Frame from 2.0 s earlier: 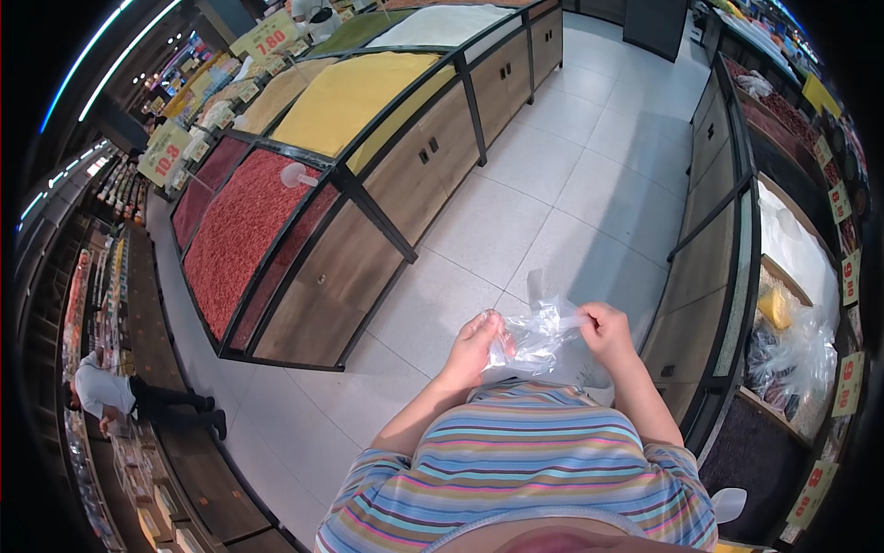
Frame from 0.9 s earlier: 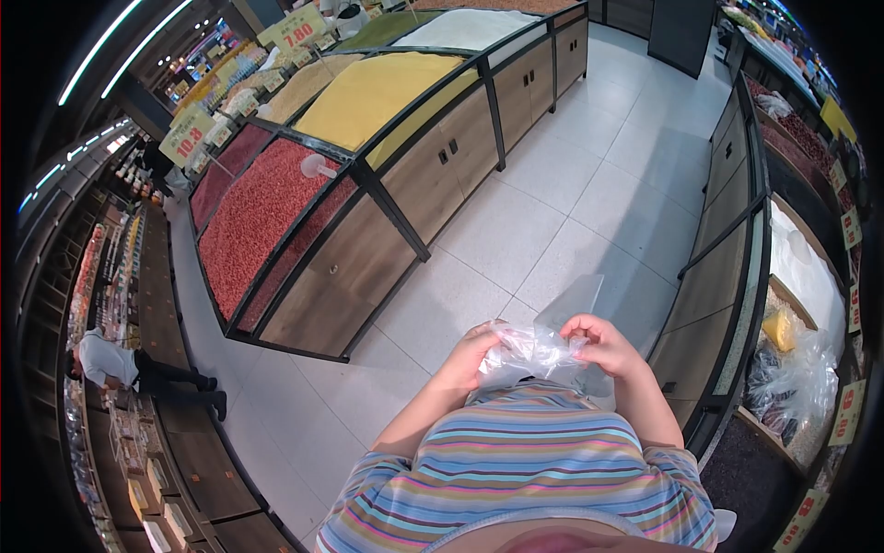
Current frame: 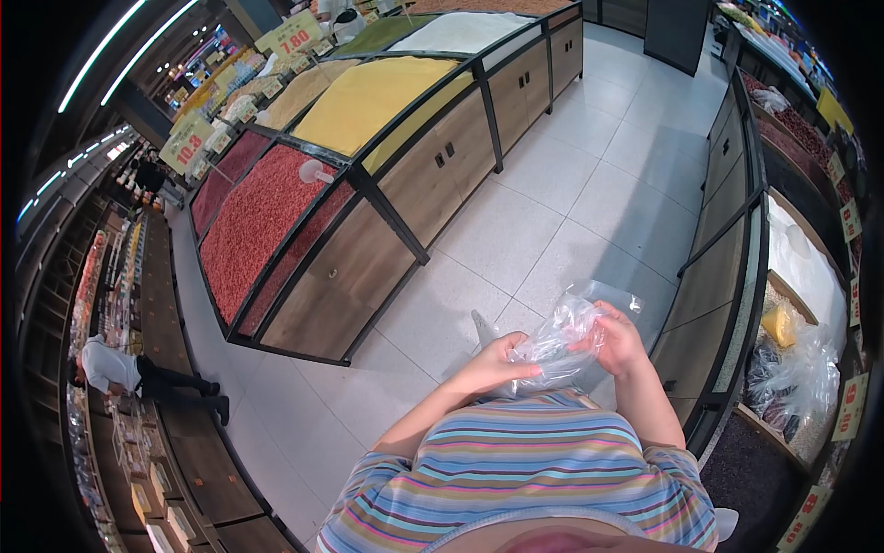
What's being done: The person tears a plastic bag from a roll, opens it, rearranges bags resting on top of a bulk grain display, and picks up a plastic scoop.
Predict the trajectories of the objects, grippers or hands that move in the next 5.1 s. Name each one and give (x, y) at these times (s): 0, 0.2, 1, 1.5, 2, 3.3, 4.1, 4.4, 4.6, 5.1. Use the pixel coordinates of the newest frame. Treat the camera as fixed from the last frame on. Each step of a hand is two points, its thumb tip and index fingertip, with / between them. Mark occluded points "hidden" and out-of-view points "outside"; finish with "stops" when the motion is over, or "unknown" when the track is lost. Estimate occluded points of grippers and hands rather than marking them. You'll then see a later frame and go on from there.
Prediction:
empty clear plastic bags: (559, 340) (558, 344) (556, 336) (539, 331) (548, 316) (385, 239) (345, 181) (329, 185) (336, 167) (380, 136)
left hand: (540, 363)/(542, 352) (532, 350)/(538, 345) (531, 351)/(535, 335) (504, 327)/(513, 323) (535, 342)/(532, 333) (365, 252)/(372, 257) (337, 194)/(346, 195) (321, 200)/(328, 200) (327, 182)/(334, 181) (366, 143)/(375, 143)
right hand: (597, 315)/(588, 312) (601, 312)/(592, 311) (592, 315)/(587, 310) (576, 338)/(570, 326) (575, 293)/(582, 293) (229, 158)/(205, 163) (319, 68)/(308, 76) (369, 124)/(371, 131) (365, 133)/(364, 130) (378, 136)/(386, 133)

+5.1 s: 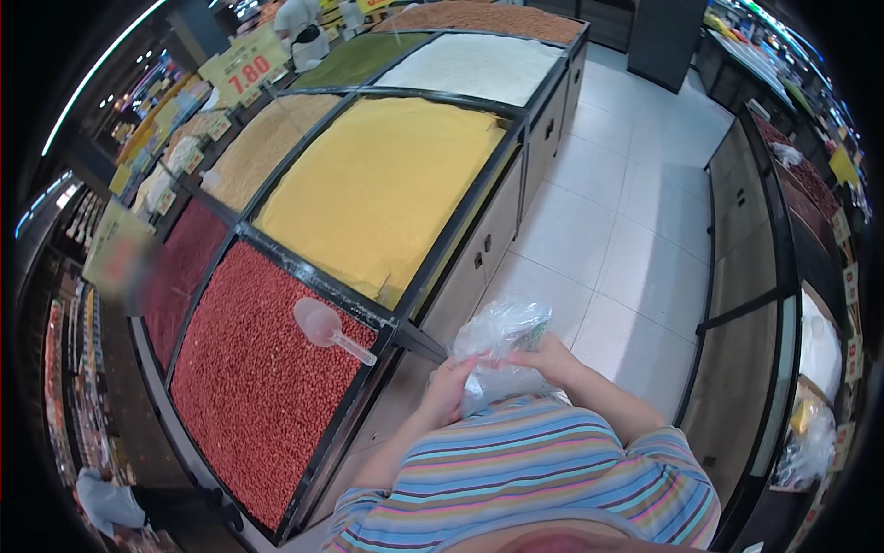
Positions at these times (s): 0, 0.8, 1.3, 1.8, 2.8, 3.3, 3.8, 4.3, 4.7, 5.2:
empty clear plastic bags: (497, 343) (588, 363) (677, 345) (710, 359) (768, 310) (757, 280) (784, 287) (797, 306) (809, 302) (804, 298)
bag of yellow grain: (802, 415) (802, 415) (802, 415) (802, 415) (802, 415) (802, 415) (802, 415) (801, 414) (808, 404) (810, 397)
left hand: (473, 356)/(484, 349) (564, 374)/(574, 374) (668, 359)/(667, 360) (700, 358)/(697, 352) (756, 312)/(754, 316) (754, 291)/(752, 300) (784, 298)/(778, 305) (796, 315)/(790, 321) (808, 311)/(802, 314) (802, 309)/(798, 312)
right hand: (509, 359)/(503, 330) (611, 356)/(613, 344) (673, 364)/(674, 355) (718, 375)/(725, 367) (776, 333)/(781, 326) (784, 386)/(785, 388) (811, 414)/(809, 434) (817, 413)/(819, 415) (828, 405)/(828, 403) (831, 384)/(834, 391)

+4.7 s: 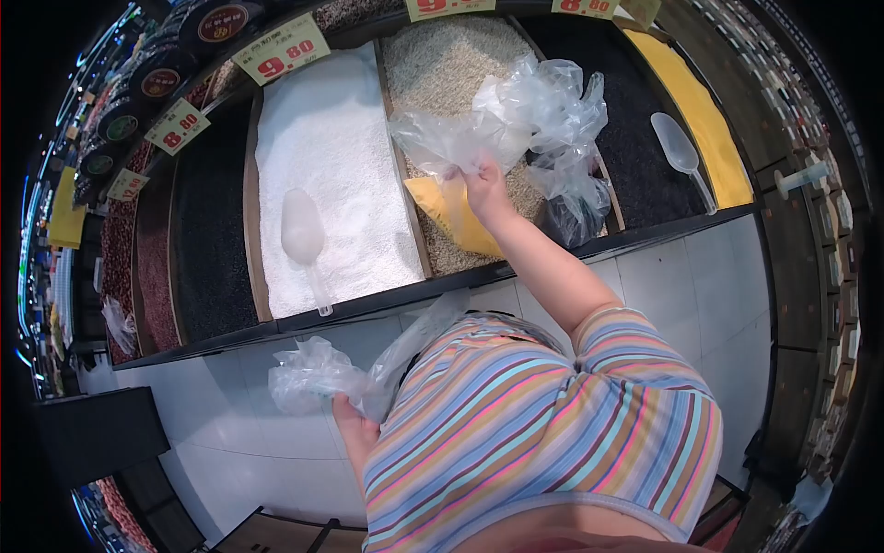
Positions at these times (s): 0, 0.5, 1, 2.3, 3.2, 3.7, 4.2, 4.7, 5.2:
empty clear plastic bags: (318, 377) (314, 377) (312, 376) (315, 375) (316, 360) (319, 349) (321, 352) (319, 350) (322, 363)
bag of yellow grain: (450, 196) (429, 190) stops
bag of white grain: (506, 113) (506, 113) (499, 124) (416, 118) (410, 102) stops
bag of black grain: (572, 207) (572, 207) (572, 207) (572, 207) (572, 207) (578, 203) (575, 201) (581, 196) (558, 195)
bunched bags of beige and dark grain: (566, 105) (566, 105) (566, 105) (566, 105) (566, 105) (566, 105) (566, 105) (566, 105) (520, 86)
left hand: (341, 383)/(346, 372) (338, 379)/(344, 371) (334, 381)/(342, 370) (338, 379)/(349, 373) (339, 365)/(348, 358) (347, 359)/(352, 352) (346, 358)/(352, 349) (346, 359)/(350, 349) (344, 370)/(352, 358)
right hand: (458, 164)/(449, 161) (414, 191)/(418, 156) (499, 104)/(544, 94) (438, 109)/(446, 99) (585, 183)/(597, 150) (620, 162)/(617, 152) (608, 140)/(605, 130) (649, 154)/(628, 139) (521, 120)/(541, 55)

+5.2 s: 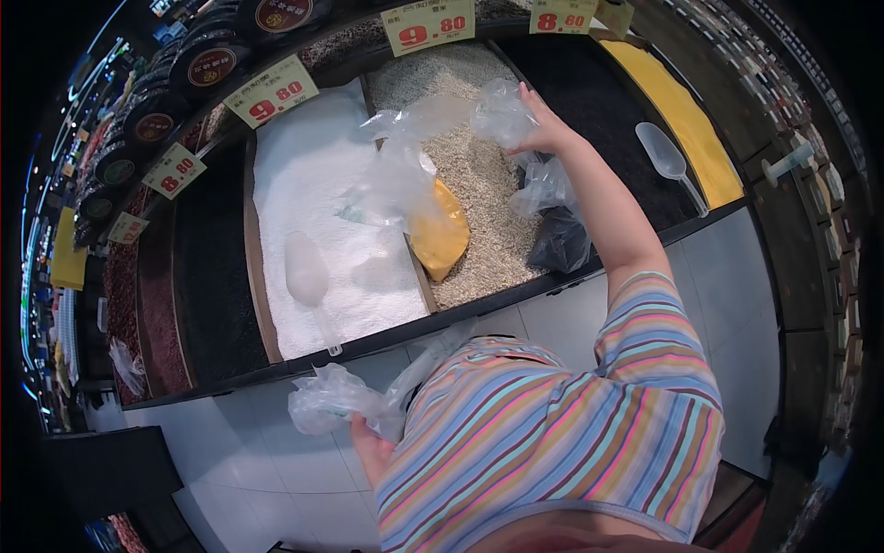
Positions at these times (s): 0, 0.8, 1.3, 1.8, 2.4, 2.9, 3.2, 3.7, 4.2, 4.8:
empty clear plastic bags: (336, 401) (341, 403) (344, 405) (345, 395) (344, 403) (341, 413) stops
bunched bags of beige and dark grain: (506, 116) (545, 111) (543, 109) (522, 130) (508, 148) stops
left hand: (358, 406)/(365, 394) (366, 407)/(371, 396) (367, 408)/(374, 398) (372, 406)/(370, 393) (372, 414)/(368, 400) (370, 423)/(365, 408) stops
right hand: (510, 149)/(523, 82) (570, 74)/(567, 78) (565, 70)/(563, 74) (558, 130)/(551, 97) outside unknown

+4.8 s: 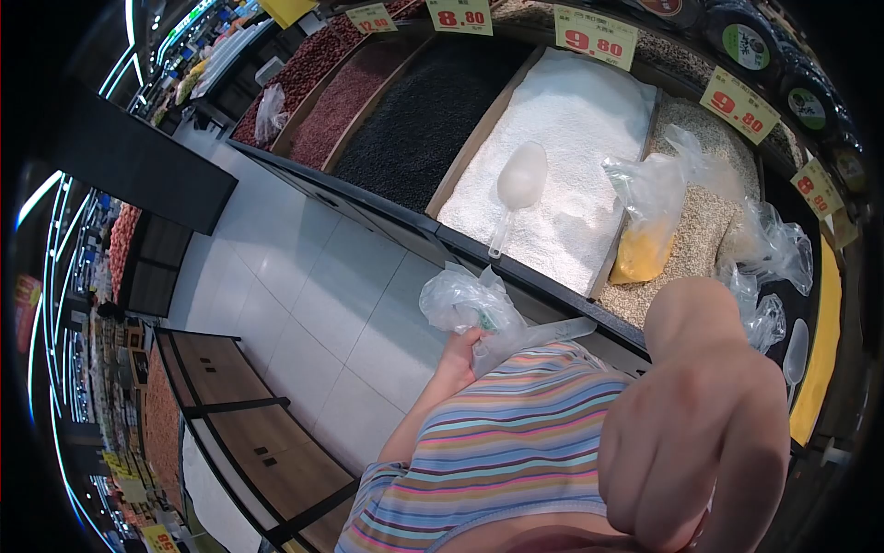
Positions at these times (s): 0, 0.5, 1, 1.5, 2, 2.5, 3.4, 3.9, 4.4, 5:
empty clear plastic bags: (467, 303) (470, 301) (471, 299) (468, 300) (468, 303) (468, 302) (469, 309) (474, 314) (469, 321) (443, 327)
left hand: (485, 332)/(486, 316) (486, 329)/(489, 315) (487, 326)/(492, 313) (486, 329)/(490, 314) (487, 331)/(487, 314) (485, 330)/(488, 315) (481, 333)/(486, 319) (480, 331)/(482, 320) (476, 337)/(478, 323) (448, 346)/(449, 338)

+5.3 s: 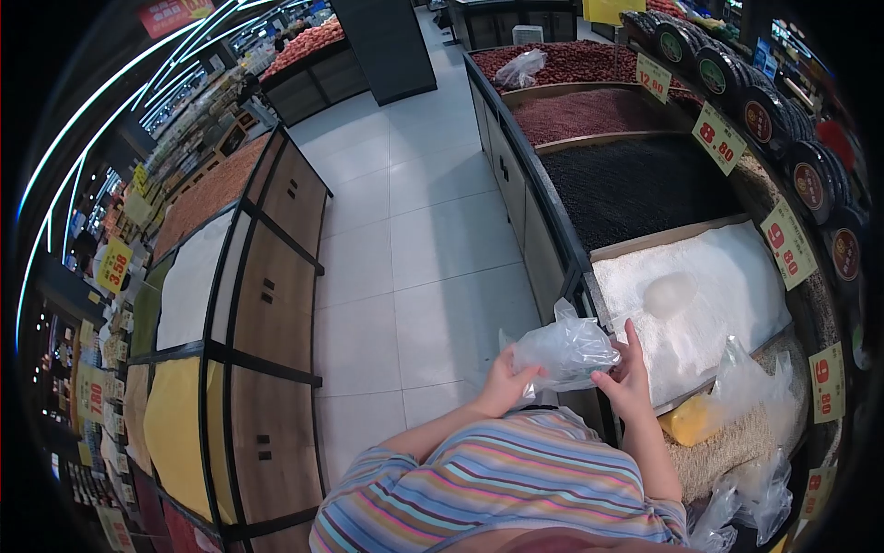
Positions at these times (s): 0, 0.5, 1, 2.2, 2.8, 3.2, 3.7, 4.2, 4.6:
empty clear plastic bags: (564, 353) (542, 342) (482, 287) (512, 266) (600, 272) (604, 250) (609, 249) (604, 239) (600, 241)
bag of yellow grain: (703, 412) (703, 412) (703, 412) (703, 412) (703, 412) (703, 412) (712, 407) (697, 427) (698, 438)
left hand: (536, 366)/(537, 351) (507, 350)/(507, 334) (439, 307)/(447, 277) (481, 245)/(484, 228) (568, 251)/(577, 235) (585, 217)/(588, 211) (596, 216)/(601, 212) (591, 207)/(595, 208) (588, 209)/(594, 208)
right hand: (591, 377)/(626, 323) (568, 344)/(568, 332) (524, 268)/(519, 261) (546, 288)/(552, 270) (625, 295)/(631, 286) (652, 321)/(671, 309) (714, 394)/(739, 432) (731, 455)/(733, 447) (739, 467)/(742, 458)

